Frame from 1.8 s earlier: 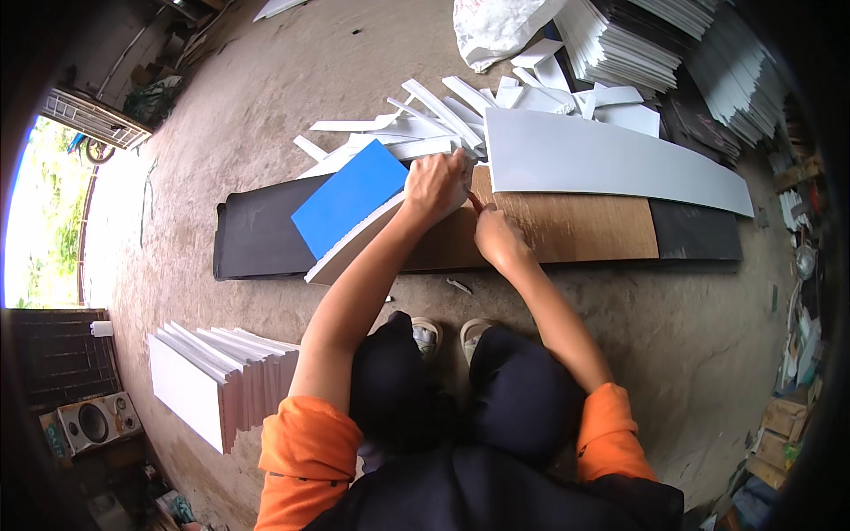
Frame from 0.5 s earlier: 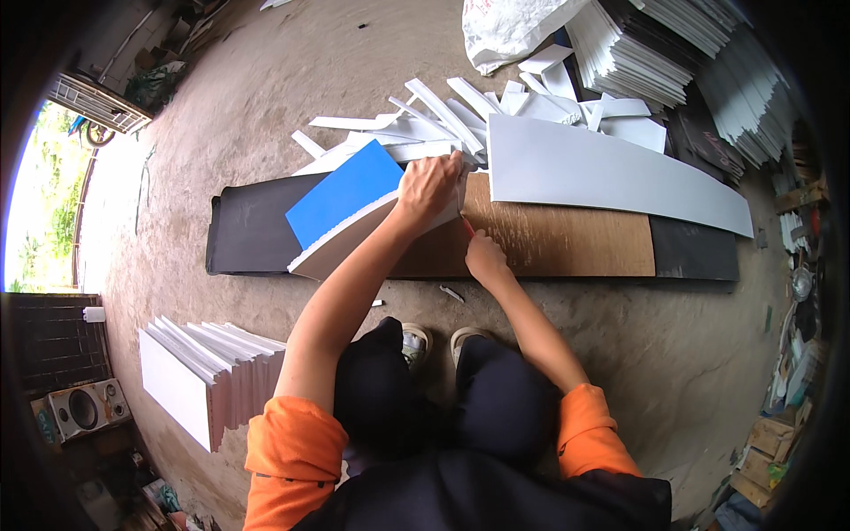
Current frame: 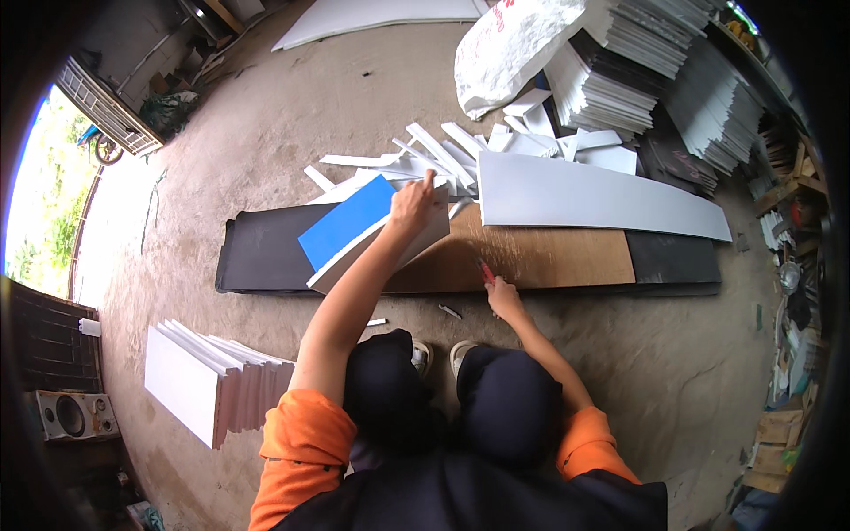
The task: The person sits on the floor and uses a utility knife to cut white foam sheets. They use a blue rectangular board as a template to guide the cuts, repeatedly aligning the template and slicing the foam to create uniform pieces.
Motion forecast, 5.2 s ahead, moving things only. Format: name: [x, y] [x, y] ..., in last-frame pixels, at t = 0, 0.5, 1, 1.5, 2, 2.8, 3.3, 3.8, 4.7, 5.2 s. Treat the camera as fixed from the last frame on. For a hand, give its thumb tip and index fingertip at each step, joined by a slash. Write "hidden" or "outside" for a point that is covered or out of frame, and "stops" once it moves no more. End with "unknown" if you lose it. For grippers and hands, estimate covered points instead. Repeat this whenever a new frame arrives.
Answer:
red utility knife: [487, 273] [514, 222] [497, 224] [479, 230] [467, 235] [520, 242] [527, 267] stops
blue rectangular template board: [345, 222] [345, 222] [345, 222] [345, 222] [364, 230] [431, 232] [450, 252] [455, 253] [448, 250] [447, 241]
white rectangular foam sheet: [388, 240] [360, 215] [435, 242] [437, 235] [433, 239] [431, 237] [432, 240] [435, 231] [432, 232] [430, 223]
left hand: [434, 202]/[428, 181] [308, 196]/[297, 189] [389, 218]/[385, 220] [351, 245]/[328, 235] [323, 246]/[325, 251] [412, 276]/[389, 267] [400, 245]/[383, 226] [424, 256]/[405, 232] [417, 253]/[396, 228] [405, 231]/[400, 225]
right hand: [489, 280]/[496, 285] [513, 227]/[508, 230] [499, 225]/[504, 250] [484, 243]/[486, 236] [472, 250]/[480, 233] [515, 249]/[526, 236] [466, 252]/[482, 224] [451, 259]/[471, 221] [443, 259]/[459, 220] [443, 235]/[462, 197]

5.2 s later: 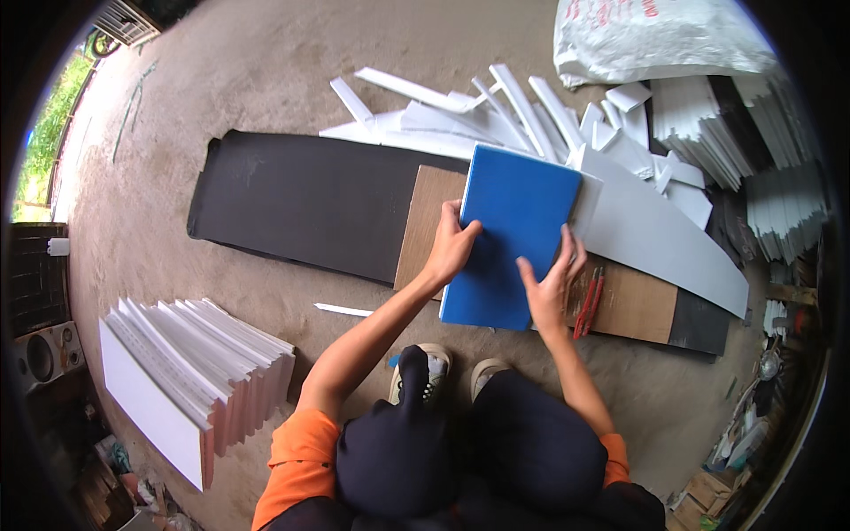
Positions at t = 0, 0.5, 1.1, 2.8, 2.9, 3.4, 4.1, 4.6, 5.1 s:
red utility knife: [590, 301] [590, 301] [590, 301] [590, 301] [590, 301] [590, 301] [590, 301] [590, 301] [581, 283]
blue rectangular template board: [511, 236] [478, 220] [469, 206] [463, 224] [460, 228] [459, 228] [462, 241] [461, 246] [466, 251]
white rectangular foam sheet: [522, 236] [514, 197] [478, 166] [482, 228] [476, 232] [475, 233] [480, 238] [481, 247] [493, 259]
left hand: [477, 225]/[467, 207] [449, 217]/[439, 180] [442, 207]/[430, 175] [435, 235]/[412, 204] [436, 242]/[411, 212] [461, 316]/[425, 267] [487, 184]/[463, 152] [481, 193]/[478, 176] [542, 295]/[535, 269]
right hand: [531, 254]/[577, 221] [483, 226]/[498, 181] [471, 193]/[482, 162] [521, 229]/[533, 209] [497, 246]/[513, 217] [489, 239]/[508, 207] [493, 257]/[513, 222] [506, 262]/[519, 236] [562, 302]/[592, 286]

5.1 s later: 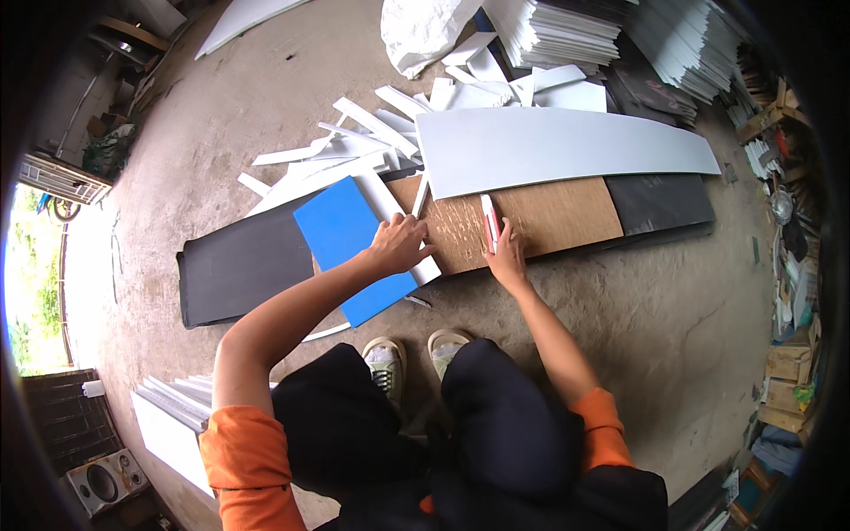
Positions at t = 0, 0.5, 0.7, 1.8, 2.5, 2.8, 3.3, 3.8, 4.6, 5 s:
red utility knife: [491, 226] [466, 226] [449, 222] [368, 184] [401, 234] [406, 233] [400, 231] [390, 208] [428, 262] [433, 270]
blue rectangular template board: [352, 247] [359, 250] [354, 248] hidden [363, 251] [363, 247] [359, 245] [353, 222] stops
white rectangular foam sheet: [367, 242] [372, 244] [366, 242] hidden [374, 244] [374, 242] [370, 239] [364, 216] stops
left hand: [434, 250]/[422, 234] [372, 274]/[360, 249] [387, 296]/[369, 250] unknown
right hand: [485, 252]/[506, 223] [473, 223]/[458, 228] [444, 221]/[437, 220] [373, 192]/[382, 186] [413, 244]/[417, 237] [415, 242]/[421, 234] [408, 243]/[414, 238] [397, 217]/[403, 213] [436, 270]/[440, 269] [440, 279]/[445, 278]

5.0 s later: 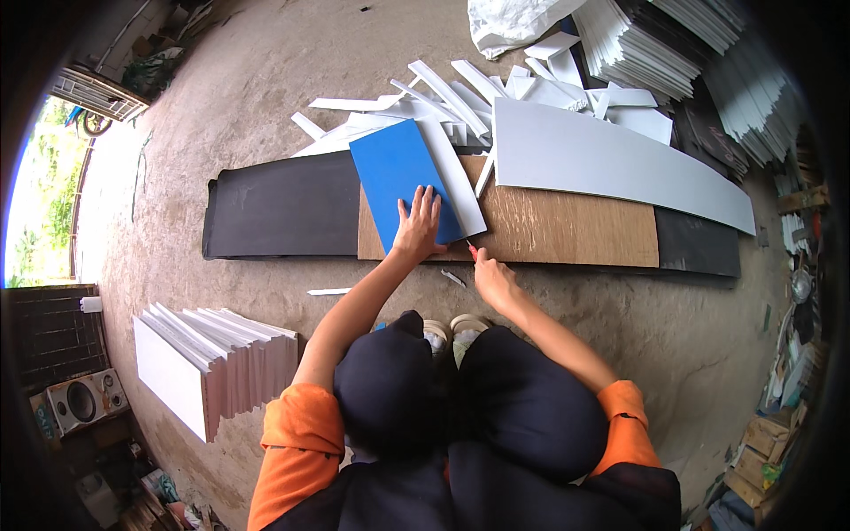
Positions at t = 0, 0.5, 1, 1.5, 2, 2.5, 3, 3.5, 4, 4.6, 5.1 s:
red utility knife: [474, 252] [483, 208] [423, 132] [423, 132] [455, 203] [475, 250] [434, 130] [422, 129] [458, 208] [506, 212] [457, 148]
left hand: [443, 249]/[436, 196] [441, 223]/[426, 176] [423, 213]/[411, 155] [436, 219]/[421, 158] [437, 216]/[417, 156] [437, 215]/[418, 155] [440, 217]/[416, 157] [438, 218]/[414, 156] [437, 217]/[413, 155] [405, 202]/[384, 178] [390, 185]/[349, 179]
right hand: [480, 263]/[484, 262] [486, 219]/[494, 215] [425, 140]/[435, 139] [425, 141]/[431, 141] [464, 214]/[468, 214] [483, 262]/[487, 259] [438, 138]/[445, 137] [427, 139]/[432, 138] [461, 216]/[469, 216] [496, 206]/[501, 205] [437, 150]/[456, 141]

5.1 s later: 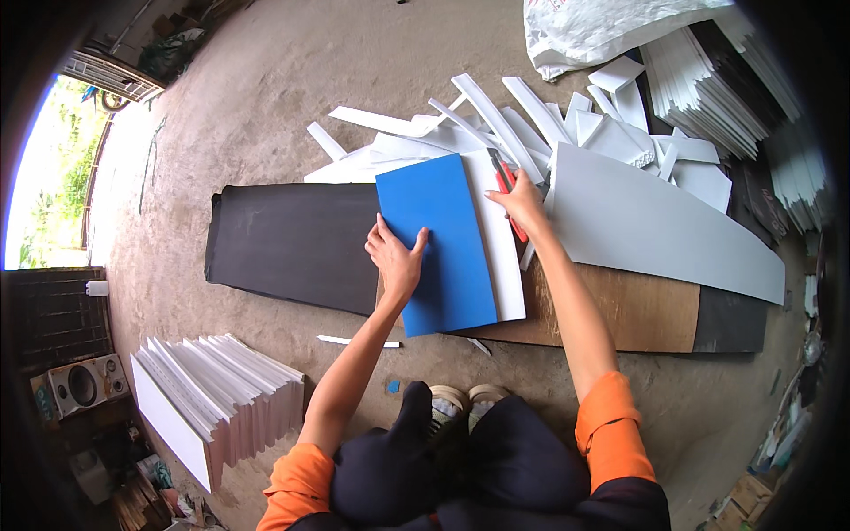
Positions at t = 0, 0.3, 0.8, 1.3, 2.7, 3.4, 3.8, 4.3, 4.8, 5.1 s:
red utility knife: [509, 194] [533, 204] [632, 216] [702, 240] [621, 311] [594, 320] [589, 309] [575, 303] [582, 291] [579, 308]
blue rectangular template board: [437, 243] [444, 252] [381, 263] stops
white rectangular foam sheet: [456, 240] [478, 253] [516, 252] [517, 292] [494, 299] [502, 299] [498, 297] [496, 304] stops
left hand: [425, 232]/[377, 216] [498, 234]/[462, 186] [425, 201]/[396, 174] [459, 193]/[430, 140] [535, 236]/[546, 208] [552, 237]/[562, 210] [535, 234]/[554, 208] [552, 259]/[551, 223] [589, 254]/[580, 226] [587, 246]/[575, 221]
right hand: [485, 194]/[508, 183] [510, 205]/[533, 187] [598, 221]/[636, 194] [673, 246]/[684, 214] [608, 346]/[622, 341] [586, 359]/[605, 347] [580, 351]/[593, 344] [565, 337]/[582, 323] [576, 317]/[587, 313] [571, 343]/[583, 338]

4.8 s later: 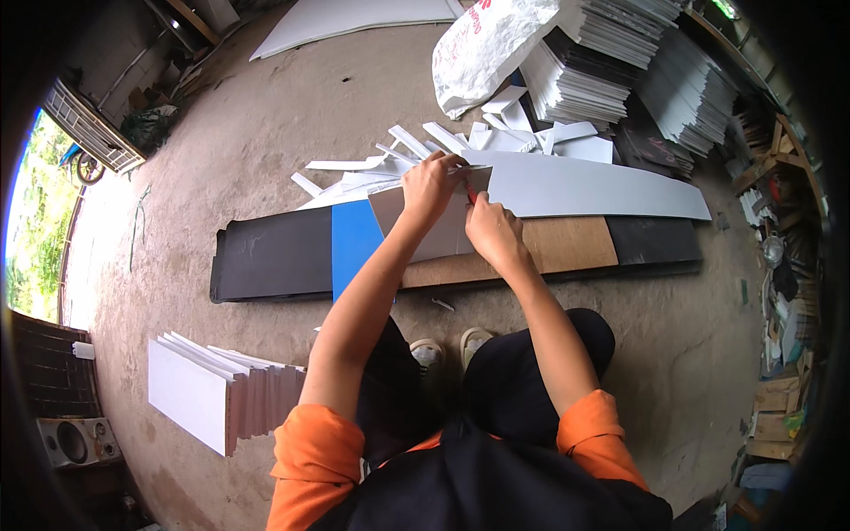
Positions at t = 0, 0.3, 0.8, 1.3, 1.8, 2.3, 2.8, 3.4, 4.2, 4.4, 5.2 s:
red utility knife: [473, 195] [472, 201] [468, 206] [465, 215] [463, 221] [456, 212] [459, 218] [459, 235] [468, 270] [474, 253] [464, 270]
white rectangular foam sheet: [436, 219] [434, 219] [434, 223] [429, 231] [430, 226] [430, 224] [430, 220] [427, 223] [424, 226] [406, 221] [183, 290]
wide white foam strip: hidden hidden hidden hidden hidden hidden hidden hidden [469, 208] [454, 195] [454, 195]
left hand: [467, 172]/[459, 164] [465, 170]/[456, 163] [469, 180]/[460, 169] [463, 185]/[458, 168] [459, 189]/[452, 173] [460, 188]/[452, 177] [464, 183]/[452, 170] [454, 180]/[449, 174] [467, 194]/[455, 178] [438, 176]/[420, 158] [177, 358]/[168, 348]
right hand: [475, 209]/[483, 209] [478, 222]/[487, 222] [475, 223]/[480, 224] [466, 228]/[476, 232] [467, 238]/[478, 240] [462, 226]/[473, 229] [462, 232]/[470, 233] [460, 246]/[466, 245] [465, 279]/[472, 280] [473, 264]/[479, 265] [302, 280]/[300, 267]

